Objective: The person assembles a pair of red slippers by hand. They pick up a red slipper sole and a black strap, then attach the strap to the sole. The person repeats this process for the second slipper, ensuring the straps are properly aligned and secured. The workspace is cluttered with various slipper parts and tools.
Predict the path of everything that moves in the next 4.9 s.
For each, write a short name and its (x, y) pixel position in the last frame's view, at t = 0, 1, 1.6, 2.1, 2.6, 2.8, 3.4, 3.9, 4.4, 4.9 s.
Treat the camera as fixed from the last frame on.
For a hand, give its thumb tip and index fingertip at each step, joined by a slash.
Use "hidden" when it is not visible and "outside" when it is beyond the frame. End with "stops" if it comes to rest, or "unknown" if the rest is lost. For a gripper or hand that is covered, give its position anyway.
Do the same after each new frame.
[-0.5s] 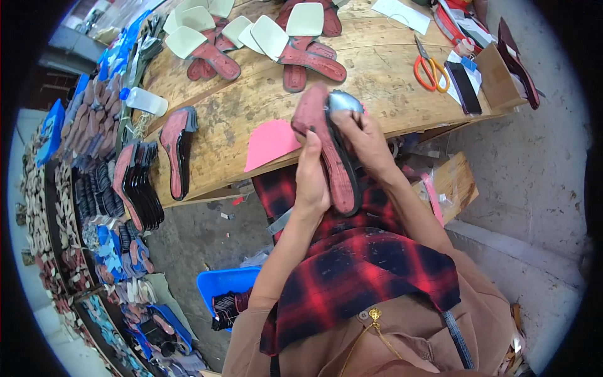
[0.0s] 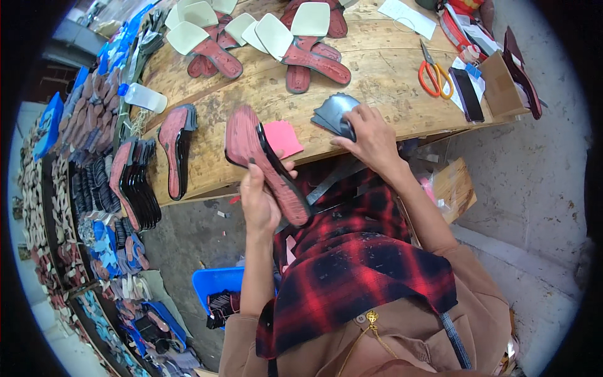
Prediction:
red slipper sole with black edge: (265, 162) (331, 139) (335, 139) (324, 144) (278, 166) (338, 173) (335, 172) (331, 178) (199, 133) (171, 129)
black slipper strap piece: hidden hidden (356, 115) (345, 133) (338, 139) (310, 149) (322, 142) (319, 152) (215, 107) (184, 120)
stack of black strap pieces: (335, 114) (346, 123) stops
slim dark metal hand tool: hidden (385, 84) (385, 100) (385, 117) (385, 136) (379, 150) (381, 154) (370, 149) (410, 120) (416, 116)
left hand: (248, 166)/(270, 151) (328, 135)/(333, 133) (323, 130)/(335, 122) (341, 149)/(339, 143) (274, 169)/(277, 151) (332, 191)/(335, 176) (330, 188)/(335, 176) (333, 179)/(328, 158) (223, 173)/(204, 163) (177, 156)/(167, 150)
right hand: (342, 134)/(349, 118) (402, 98)/(403, 91) (366, 109)/(364, 111) (369, 151)/(371, 141) (363, 129)/(351, 131) (364, 138)/(351, 142) (368, 140)/(354, 148) (352, 147)/(352, 157) (398, 110)/(381, 115) (413, 107)/(401, 108)

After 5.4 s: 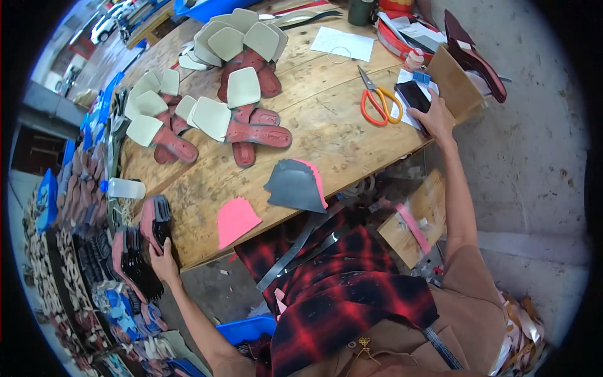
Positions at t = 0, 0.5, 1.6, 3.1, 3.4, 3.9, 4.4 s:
right hand: (412, 111)/(432, 88) (408, 109)/(425, 84) (412, 90)/(416, 92) (436, 114)/(436, 107) (439, 112)/(437, 107) (434, 122)/(430, 116) (446, 117)/(442, 114)

